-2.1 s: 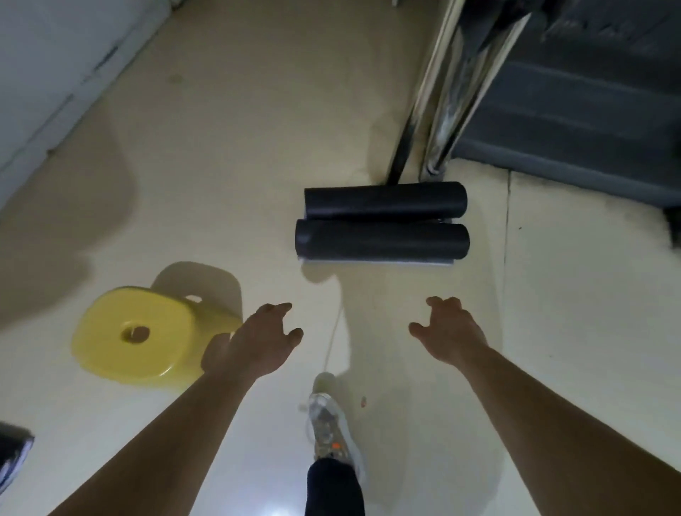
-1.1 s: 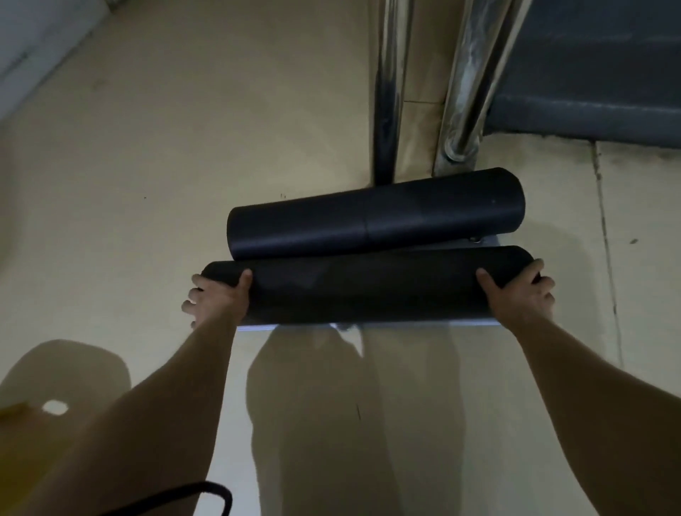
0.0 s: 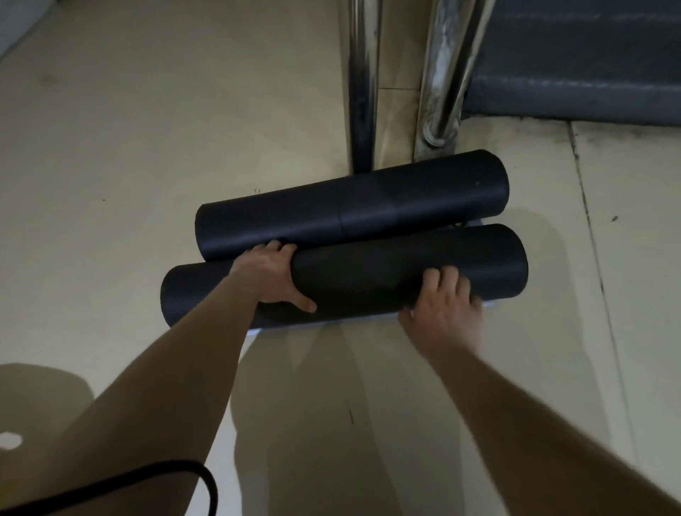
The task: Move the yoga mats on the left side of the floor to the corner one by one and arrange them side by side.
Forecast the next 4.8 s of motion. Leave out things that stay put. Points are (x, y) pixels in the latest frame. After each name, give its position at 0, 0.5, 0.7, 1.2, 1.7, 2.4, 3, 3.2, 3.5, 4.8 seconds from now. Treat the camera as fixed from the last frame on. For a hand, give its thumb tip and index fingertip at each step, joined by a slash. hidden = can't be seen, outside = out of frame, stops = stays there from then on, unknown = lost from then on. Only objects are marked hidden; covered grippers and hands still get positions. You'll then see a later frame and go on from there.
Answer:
rolled black yoga mat: (349, 280) (349, 277) (353, 278) (373, 318) (377, 334) (270, 514) hidden hidden hidden outside
left hand: (318, 309)/(297, 247) (318, 309)/(297, 247) (327, 312)/(299, 259) (348, 344)/(330, 303) (378, 339)/(359, 289) outside unknown
right hand: (408, 309)/(431, 281) (358, 299)/(390, 293) (373, 271)/(417, 280) (396, 280)/(463, 304) (379, 328)/(425, 315) outside/(307, 438) unknown

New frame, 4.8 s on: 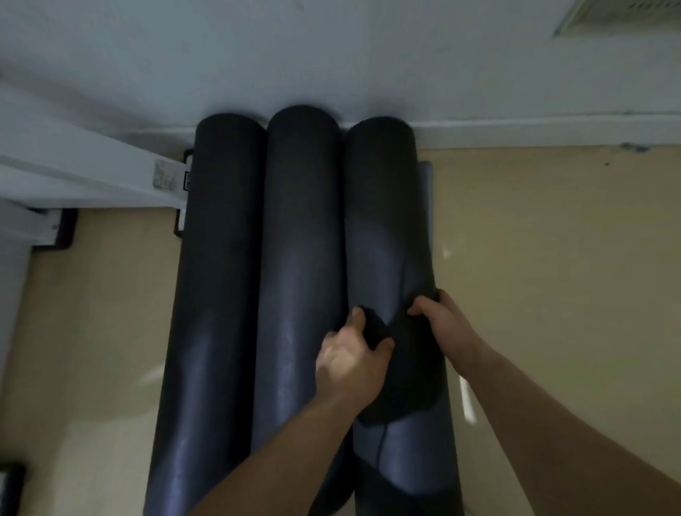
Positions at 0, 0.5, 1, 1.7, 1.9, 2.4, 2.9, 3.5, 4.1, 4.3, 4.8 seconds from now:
rolled black yoga mat: (396, 309) (392, 296) stops
left hand: (389, 335)/(357, 297) (334, 352)/(324, 317) unknown
right hand: (407, 310)/(410, 303) (389, 320)/(432, 280) unknown

